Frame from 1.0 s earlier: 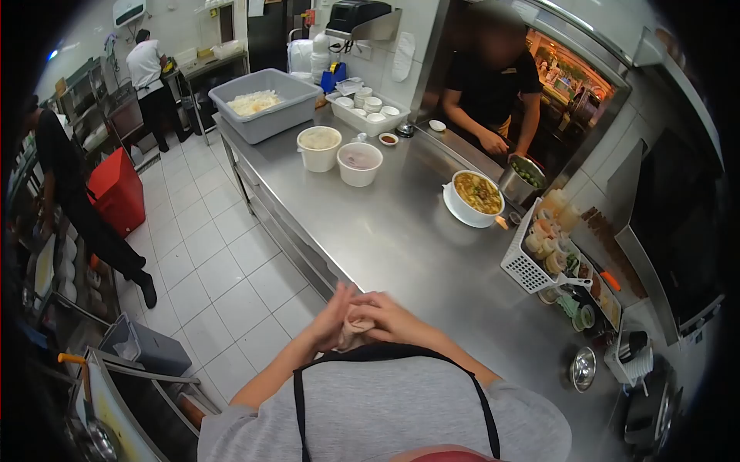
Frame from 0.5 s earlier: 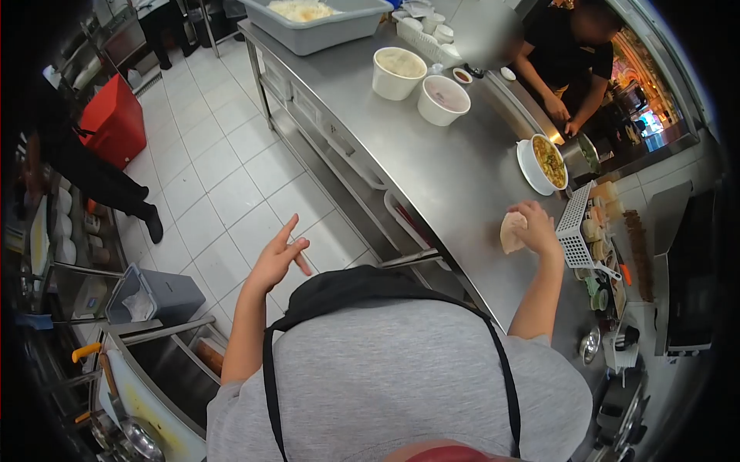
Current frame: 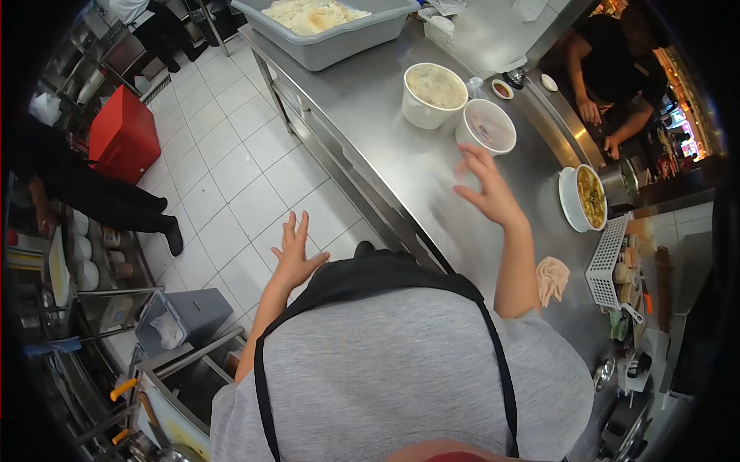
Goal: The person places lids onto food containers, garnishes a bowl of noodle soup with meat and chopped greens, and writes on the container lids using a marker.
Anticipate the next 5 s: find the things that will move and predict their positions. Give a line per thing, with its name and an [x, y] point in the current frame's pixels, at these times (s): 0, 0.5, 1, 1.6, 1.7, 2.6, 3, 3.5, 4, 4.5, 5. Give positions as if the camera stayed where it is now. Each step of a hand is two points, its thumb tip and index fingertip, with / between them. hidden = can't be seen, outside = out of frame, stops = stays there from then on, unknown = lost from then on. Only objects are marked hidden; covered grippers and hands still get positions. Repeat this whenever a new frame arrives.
silver and black marker: hidden hidden hidden hidden hidden [433, 76] [558, 121] [480, 93] [459, 92] [465, 96] [465, 98]
black marker cap: hidden hidden hidden hidden hidden [404, 52] [387, 70] [408, 109] [400, 93] [400, 92] [432, 94]
lidded paper tub of pale yellow food: [432, 94] [432, 94] [432, 94] [432, 94] [432, 94] [432, 94] [432, 94] [433, 101] [434, 118] stops
left hand: [327, 257]/[304, 212] [288, 122]/[280, 92] outside outside outside [403, 60]/[420, 48] [386, 70]/[377, 81] [405, 113]/[427, 107] [400, 100]/[401, 91] [401, 98]/[403, 91] unknown
right hand: [454, 187]/[455, 169] [470, 44]/[455, 44] [479, 66]/[459, 60] [471, 76]/[464, 79] [465, 69]/[462, 72] [408, 65]/[417, 63] [554, 114]/[541, 114] [472, 78]/[474, 79] [443, 84]/[442, 93] [449, 88]/[448, 97] [453, 92]/[451, 101]

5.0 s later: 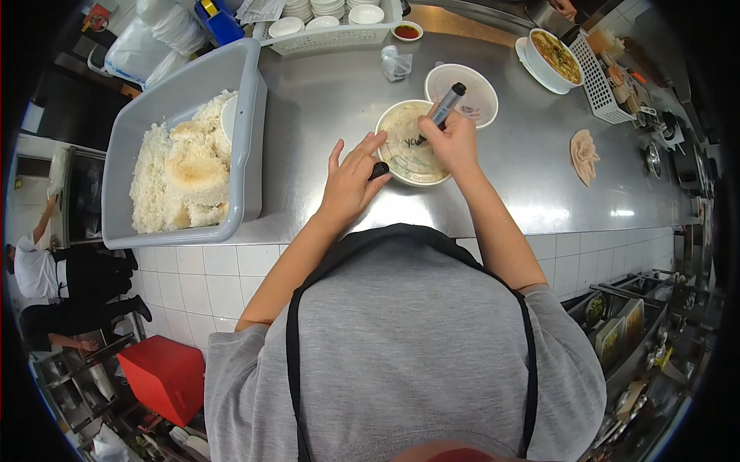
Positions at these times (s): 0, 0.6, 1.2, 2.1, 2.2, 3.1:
silver and black marker: [443, 112] [484, 67] [478, 73] [482, 72] [485, 73] [516, 67]
black marker cap: [409, 140] [446, 106] [443, 105] [443, 105] [443, 104] [440, 94]
right hand: [425, 117]/[431, 127] [468, 64]/[469, 73] [462, 75]/[464, 83] [470, 73]/[471, 79] [469, 75]/[470, 80] [492, 59]/[494, 69]

